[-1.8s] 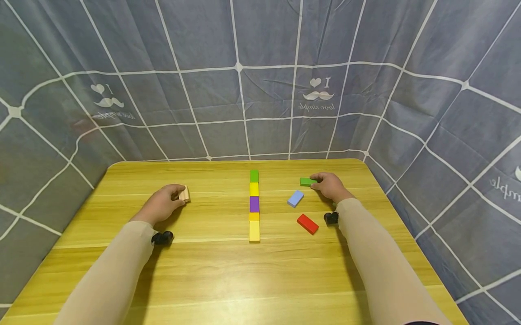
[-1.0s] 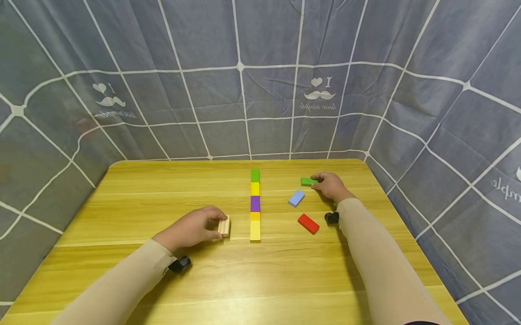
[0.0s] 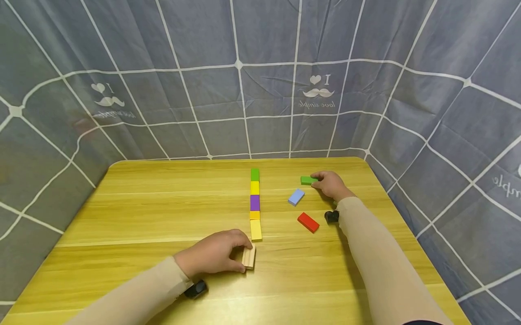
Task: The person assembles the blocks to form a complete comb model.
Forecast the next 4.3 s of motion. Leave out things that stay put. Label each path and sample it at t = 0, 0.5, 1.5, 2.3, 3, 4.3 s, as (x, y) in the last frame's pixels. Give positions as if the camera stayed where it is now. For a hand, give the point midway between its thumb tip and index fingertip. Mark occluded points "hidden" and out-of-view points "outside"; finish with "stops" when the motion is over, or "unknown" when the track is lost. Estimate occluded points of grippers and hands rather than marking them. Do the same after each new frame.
left hand: (246, 260) (251, 261) (254, 257) (254, 258) (253, 256) (251, 226)

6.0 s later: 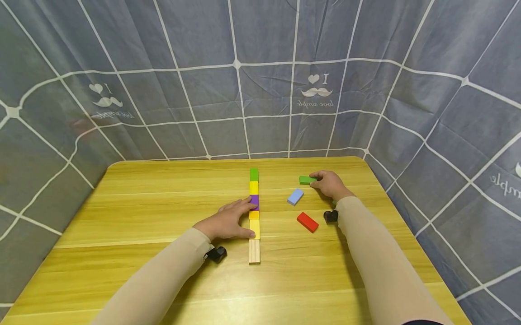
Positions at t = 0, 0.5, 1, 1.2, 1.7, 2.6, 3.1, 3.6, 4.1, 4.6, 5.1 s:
green block: (308, 180) (308, 180) (308, 180) (308, 180) (295, 173) (271, 172) stops
right hand: (308, 180) (308, 180) (308, 180) (308, 180) (295, 172) (270, 170) (268, 171) (266, 171) (267, 170) (267, 170) (275, 171)

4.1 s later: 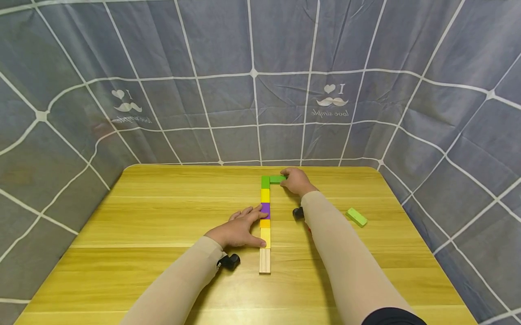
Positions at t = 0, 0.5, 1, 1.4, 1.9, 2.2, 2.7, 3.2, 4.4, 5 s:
light blue block: (307, 206) (307, 206) (307, 206) (307, 206) (307, 205) (306, 205) (306, 206) (306, 206) (290, 191) (286, 190)
right hand: (278, 178) (278, 178) (287, 179) (301, 191) (306, 203) (307, 204) (307, 205) (307, 205) (292, 191) (287, 191)

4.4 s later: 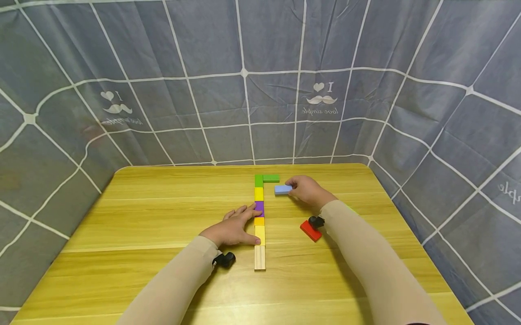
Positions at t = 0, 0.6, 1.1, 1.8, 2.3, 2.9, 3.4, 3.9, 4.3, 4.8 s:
light blue block: (283, 190) (279, 189) (275, 189) stops
right hand: (285, 190) (280, 190) (276, 190) (273, 189) (273, 190) (272, 190) (272, 190) (275, 188) (293, 183) (322, 196)

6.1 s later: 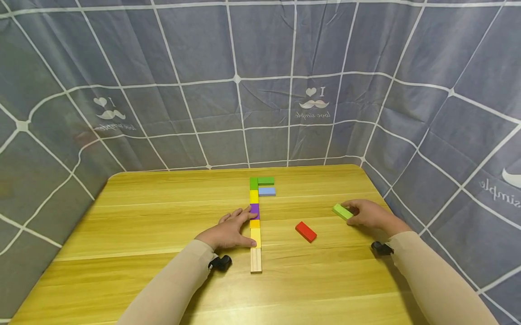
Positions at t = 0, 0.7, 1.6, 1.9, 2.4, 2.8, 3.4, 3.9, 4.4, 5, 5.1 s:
lime green block: (344, 212) (342, 212) (341, 211) (340, 210) (327, 206) (309, 202) (291, 201) (278, 202) (272, 203) stops
right hand: (342, 216) (342, 215) (342, 215) (340, 213) (328, 206) (311, 202) (293, 201) (281, 202) (274, 203) stops

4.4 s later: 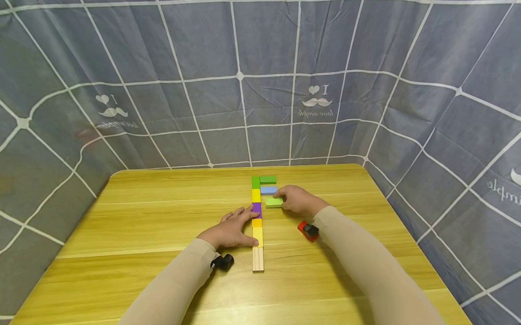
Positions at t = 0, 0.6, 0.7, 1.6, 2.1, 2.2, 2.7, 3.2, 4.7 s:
right hand: (277, 202) (273, 203) (273, 203) (272, 204) (272, 204) (272, 204) (272, 202) (272, 201) (305, 232)

